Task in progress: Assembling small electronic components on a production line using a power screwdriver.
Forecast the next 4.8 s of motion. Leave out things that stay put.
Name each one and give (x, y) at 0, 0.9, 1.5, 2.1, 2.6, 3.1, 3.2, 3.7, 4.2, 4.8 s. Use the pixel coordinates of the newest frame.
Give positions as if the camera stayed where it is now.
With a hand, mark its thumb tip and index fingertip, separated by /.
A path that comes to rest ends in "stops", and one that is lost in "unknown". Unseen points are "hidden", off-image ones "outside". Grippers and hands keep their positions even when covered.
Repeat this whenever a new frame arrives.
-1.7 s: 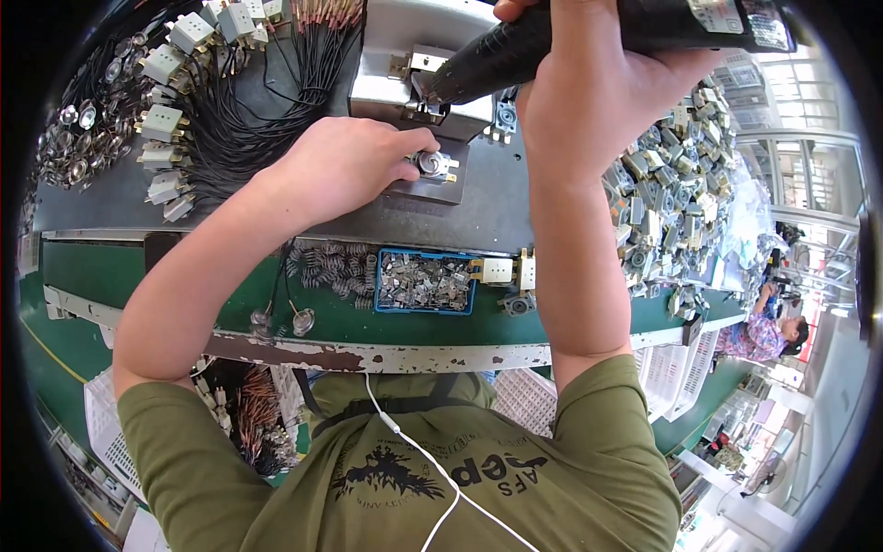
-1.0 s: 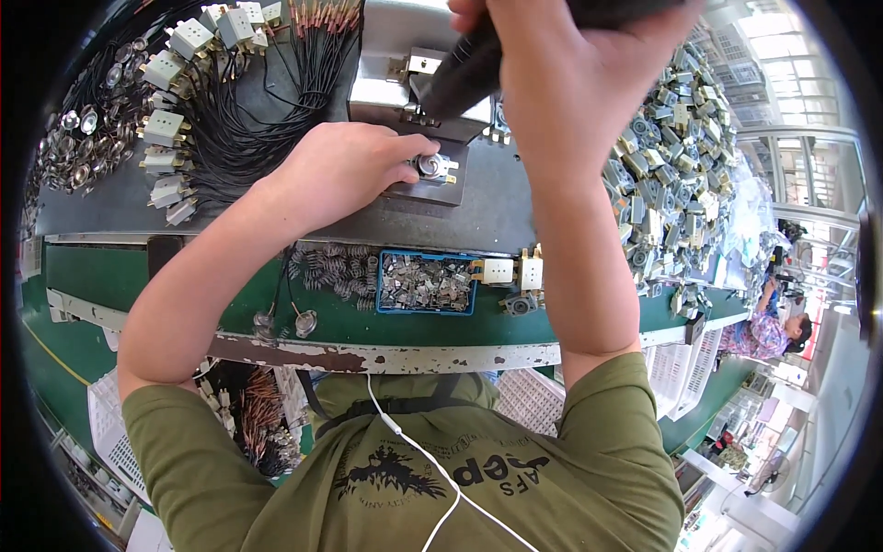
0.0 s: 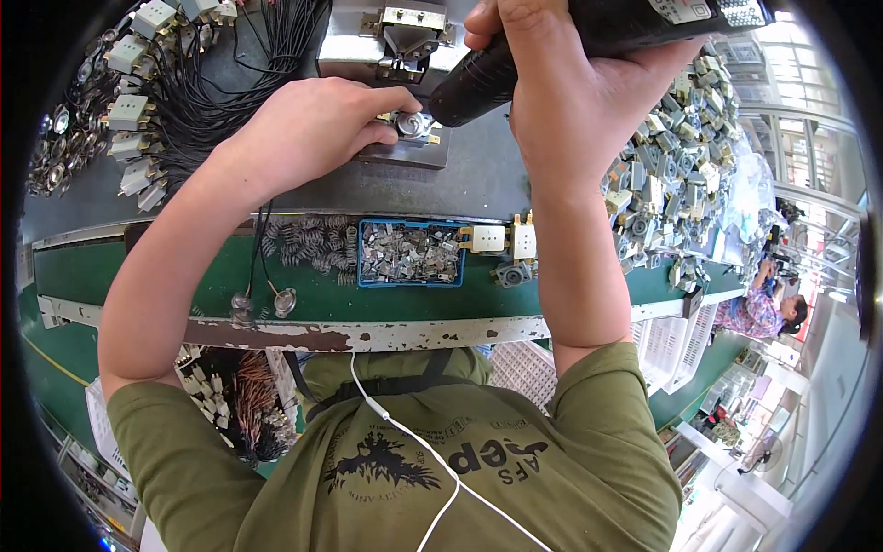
black power screwdriver: (579, 30) (465, 82) (520, 101) outside outside (418, 7) (433, 33) (416, 70) (407, 82) (395, 97)
left hand: (387, 136)/(404, 108) (379, 132)/(404, 105) (378, 262)/(382, 256) (398, 265)/(401, 256) (399, 266)/(412, 258) (373, 130)/(373, 120) (376, 132)/(368, 124) (378, 136)/(371, 125) (381, 134)/(364, 123) (386, 137)/(354, 117)
right hand: outside outside (616, 20)/(665, 23) unknown

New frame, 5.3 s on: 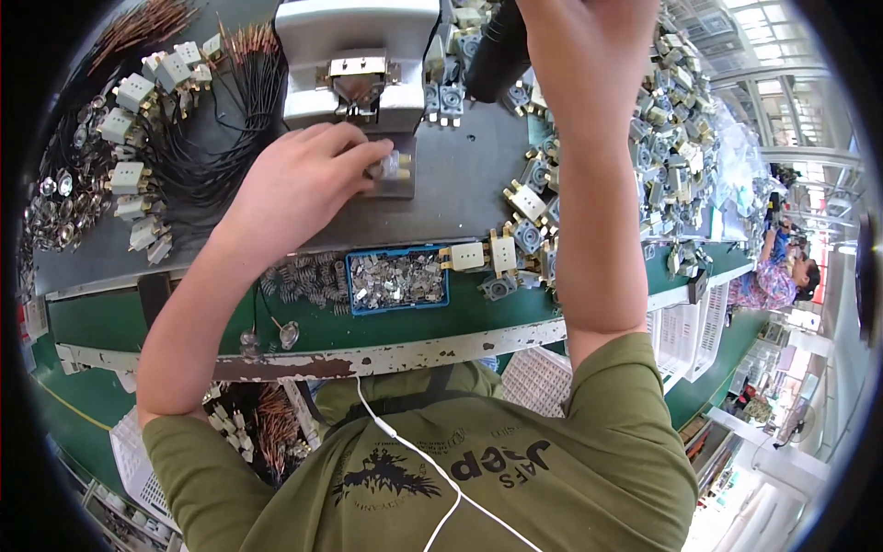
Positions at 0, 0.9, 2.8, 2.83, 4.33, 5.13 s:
black power screwdriver: (502, 48) (390, 59) stops
round metal cap with black wire: (250, 339) (250, 339) (250, 339) (250, 339) (415, 257) hidden
left hand: (363, 187)/(377, 153) (159, 123)/(163, 88) (235, 266)/(247, 271) (232, 267)/(245, 271) (237, 136)/(228, 132) (354, 165)/(375, 147)
right hand: outside (515, 98)/(514, 71) (377, 217)/(354, 191) (355, 250)/(329, 219) (404, 251)/(382, 202) (410, 237)/(385, 194)

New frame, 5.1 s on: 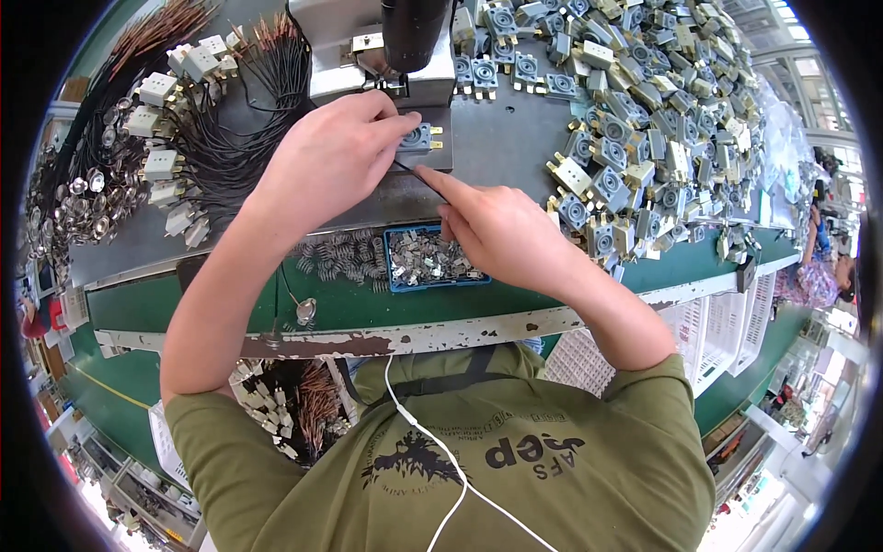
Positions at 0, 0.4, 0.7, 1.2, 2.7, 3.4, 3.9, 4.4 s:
round metal cap with black wire: hidden hidden hidden (485, 170) (440, 158) (430, 163) (404, 175) (405, 187)
left hand: (389, 142)/(410, 122) (389, 144)/(415, 120) (389, 158)/(411, 134) (355, 176)/(372, 154) (369, 152)/(367, 139) (351, 179)/(361, 171) (380, 193)/(354, 181) (383, 206)/(351, 196)
right hand: (451, 213)/(423, 170) (446, 213)/(418, 172) (453, 208)/(424, 168) (458, 196)/(440, 138) (463, 141)/(432, 128) (433, 165)/(416, 150) (424, 188)/(396, 149) (420, 189)/(387, 164)

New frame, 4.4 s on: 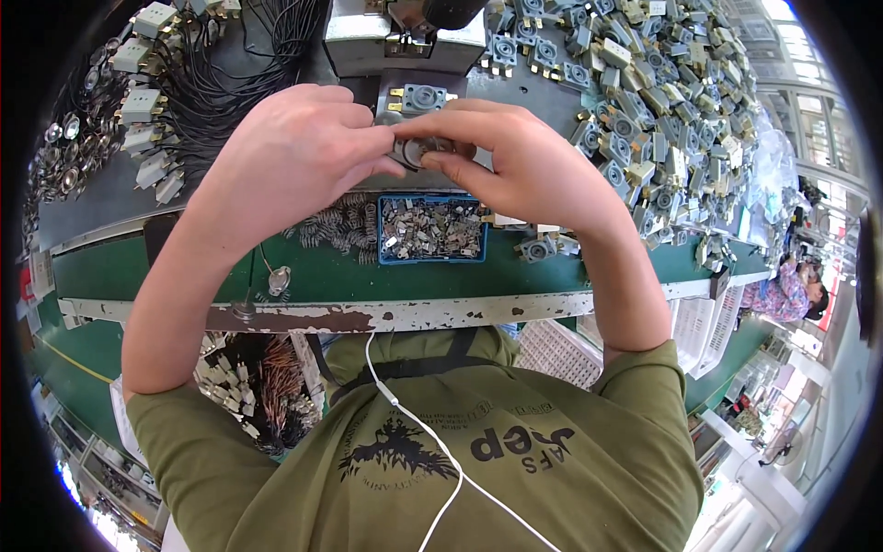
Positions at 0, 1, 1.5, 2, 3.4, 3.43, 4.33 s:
black power screwdriver: (453, 11) (453, 11) (453, 11) outside outside outside outside
round metal cap with black wire: (418, 150) (418, 130) (420, 99) (425, 98) stops
left hand: (387, 169)/(355, 154) (389, 164)/(425, 108) (398, 114)/(415, 83) (403, 111)/(418, 80) stops
right hand: (431, 155)/(400, 124) (453, 143)/(450, 62) (532, 31)/outside outside unknown

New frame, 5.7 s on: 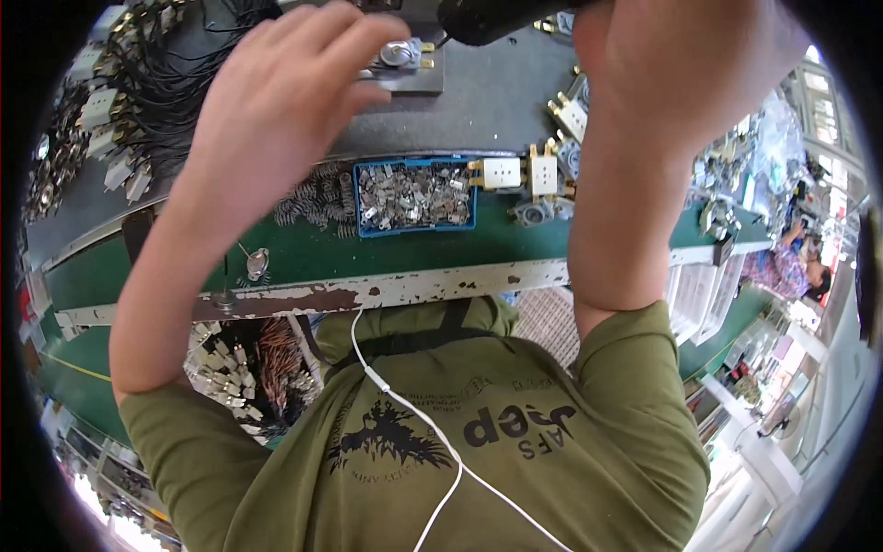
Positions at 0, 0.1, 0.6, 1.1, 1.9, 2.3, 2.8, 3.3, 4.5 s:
black power screwdriver: (504, 14) (492, 28) outside hidden outside outside outside outside outside
small metal clip: hidden hidden hidden hidden (353, 52) (370, 69) (371, 64) (373, 66) hidden
left hand: (373, 82)/(399, 43) (375, 169)/(396, 152) (398, 212)/(407, 197) (401, 212)/(414, 198) (336, 67)/(335, 56) (366, 78)/(352, 69) (347, 82)/(348, 72) (345, 83)/(350, 73) (363, 81)/(357, 46)

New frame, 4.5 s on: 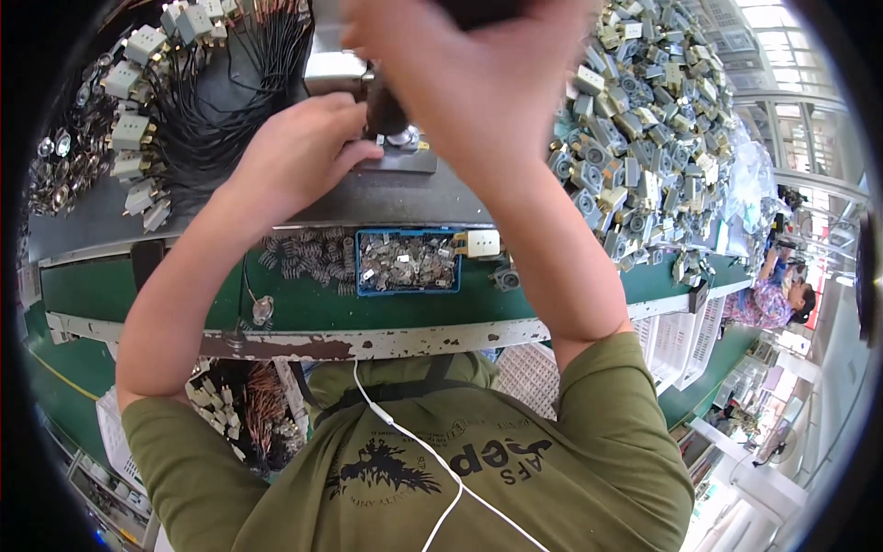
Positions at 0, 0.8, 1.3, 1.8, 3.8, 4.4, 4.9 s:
black power screwdriver: (400, 76) (498, 22) stops
white and grey switch block: (403, 139) (159, 51) (141, 120) stops
white and grey switch block: hidden hidden (494, 134) (418, 150) hidden hidden hidden
small coil spring: hidden hidden (306, 141) (305, 134) (338, 136) (338, 134) (330, 121)
left hand: (371, 152)/(368, 118) (158, 80)/(158, 32) (285, 139)/(295, 126) (299, 143)/(310, 124) (316, 148)/(323, 109) (314, 141)/(315, 117) (301, 133)/(313, 80)

